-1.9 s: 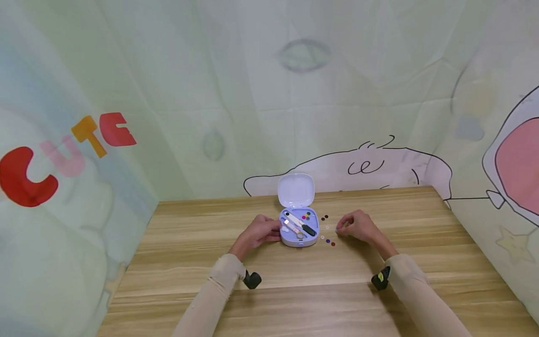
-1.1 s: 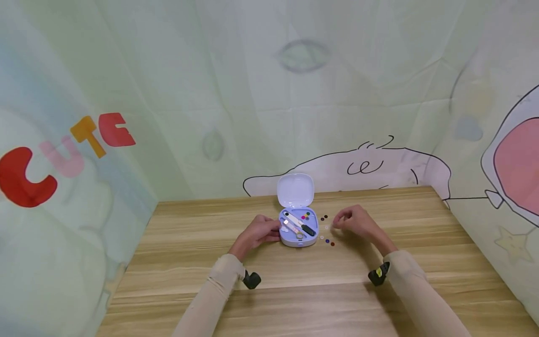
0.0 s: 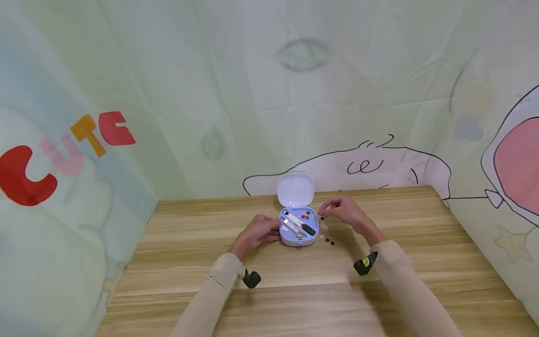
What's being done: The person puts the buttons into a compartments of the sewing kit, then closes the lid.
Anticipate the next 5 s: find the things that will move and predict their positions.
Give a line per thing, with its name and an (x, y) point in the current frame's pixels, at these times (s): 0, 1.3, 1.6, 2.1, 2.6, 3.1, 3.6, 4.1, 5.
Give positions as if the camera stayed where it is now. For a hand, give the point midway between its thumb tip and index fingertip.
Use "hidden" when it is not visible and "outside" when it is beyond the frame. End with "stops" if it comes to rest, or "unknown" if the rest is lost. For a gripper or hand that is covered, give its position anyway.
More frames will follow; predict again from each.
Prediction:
right hand: (310, 211) (300, 208) (302, 206) (309, 208) (315, 213) (315, 219) (315, 223) stops

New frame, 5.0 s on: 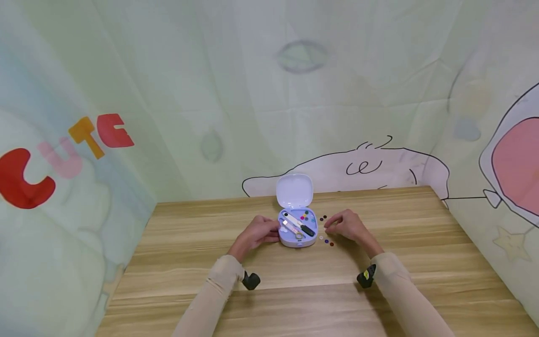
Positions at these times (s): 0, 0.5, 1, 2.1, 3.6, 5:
pale yellow button: (325, 232) (325, 232) (325, 232) (322, 221) (302, 209) (302, 215)
right hand: (315, 227) (315, 228) (315, 230) (312, 220) (292, 206) (311, 207)

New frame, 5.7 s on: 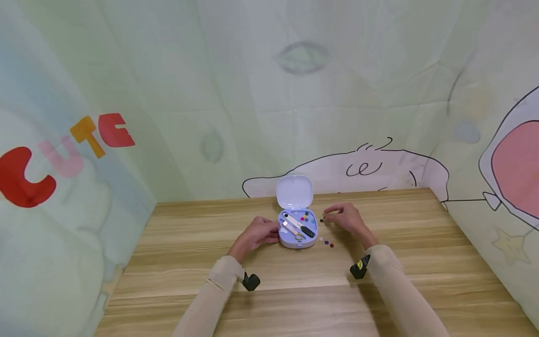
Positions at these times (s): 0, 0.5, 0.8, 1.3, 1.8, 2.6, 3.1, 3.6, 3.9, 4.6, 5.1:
black button: (324, 218) (324, 218) (324, 218) (325, 220) (325, 221) (324, 220) (321, 215) (316, 211) (311, 209) (302, 208) (298, 217)
right hand: (314, 214) (314, 217) (314, 218) (315, 220) (316, 220) (315, 218) (312, 212) (307, 208) (301, 208) (293, 206) (291, 204)

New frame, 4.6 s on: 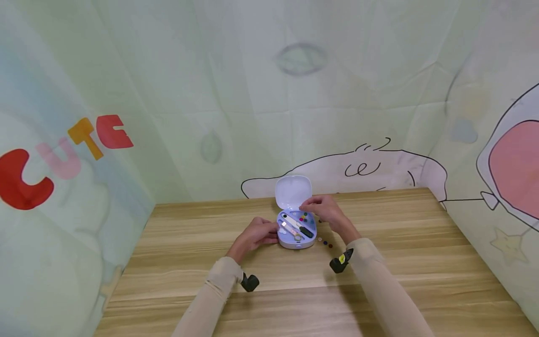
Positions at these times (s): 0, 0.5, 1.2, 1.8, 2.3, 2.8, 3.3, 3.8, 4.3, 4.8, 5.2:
right hand: (292, 207) (290, 204) (298, 204) (305, 207) (309, 211) (310, 214) (309, 219) stops

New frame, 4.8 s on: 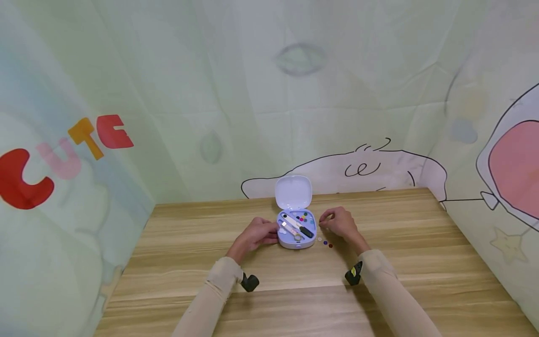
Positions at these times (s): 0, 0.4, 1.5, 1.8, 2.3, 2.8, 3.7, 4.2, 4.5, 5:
dark brown button: (320, 223) (320, 224) (320, 222) (318, 218) (316, 213) (310, 209) (302, 208) (298, 214) stops
right hand: (310, 222) (310, 222) (311, 219) (309, 215) (306, 209) (301, 207) (293, 207) (291, 206) (293, 204) (299, 205)

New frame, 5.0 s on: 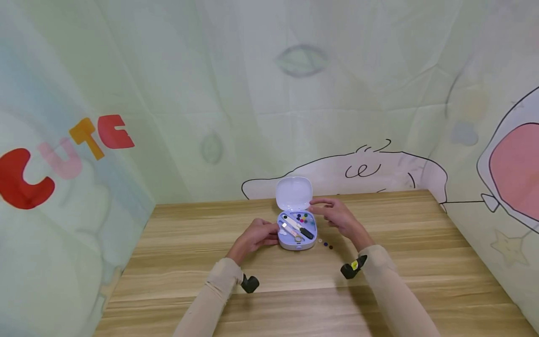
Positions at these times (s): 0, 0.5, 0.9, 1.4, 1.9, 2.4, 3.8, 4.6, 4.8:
dark red button: (331, 247) (331, 247) (331, 247) (331, 247) (331, 247) (330, 246) (330, 247) (328, 241) (324, 235)
right hand: (299, 206) (306, 210) (310, 216) (314, 227) (317, 239) (318, 245) (320, 245) (317, 237) (315, 232)

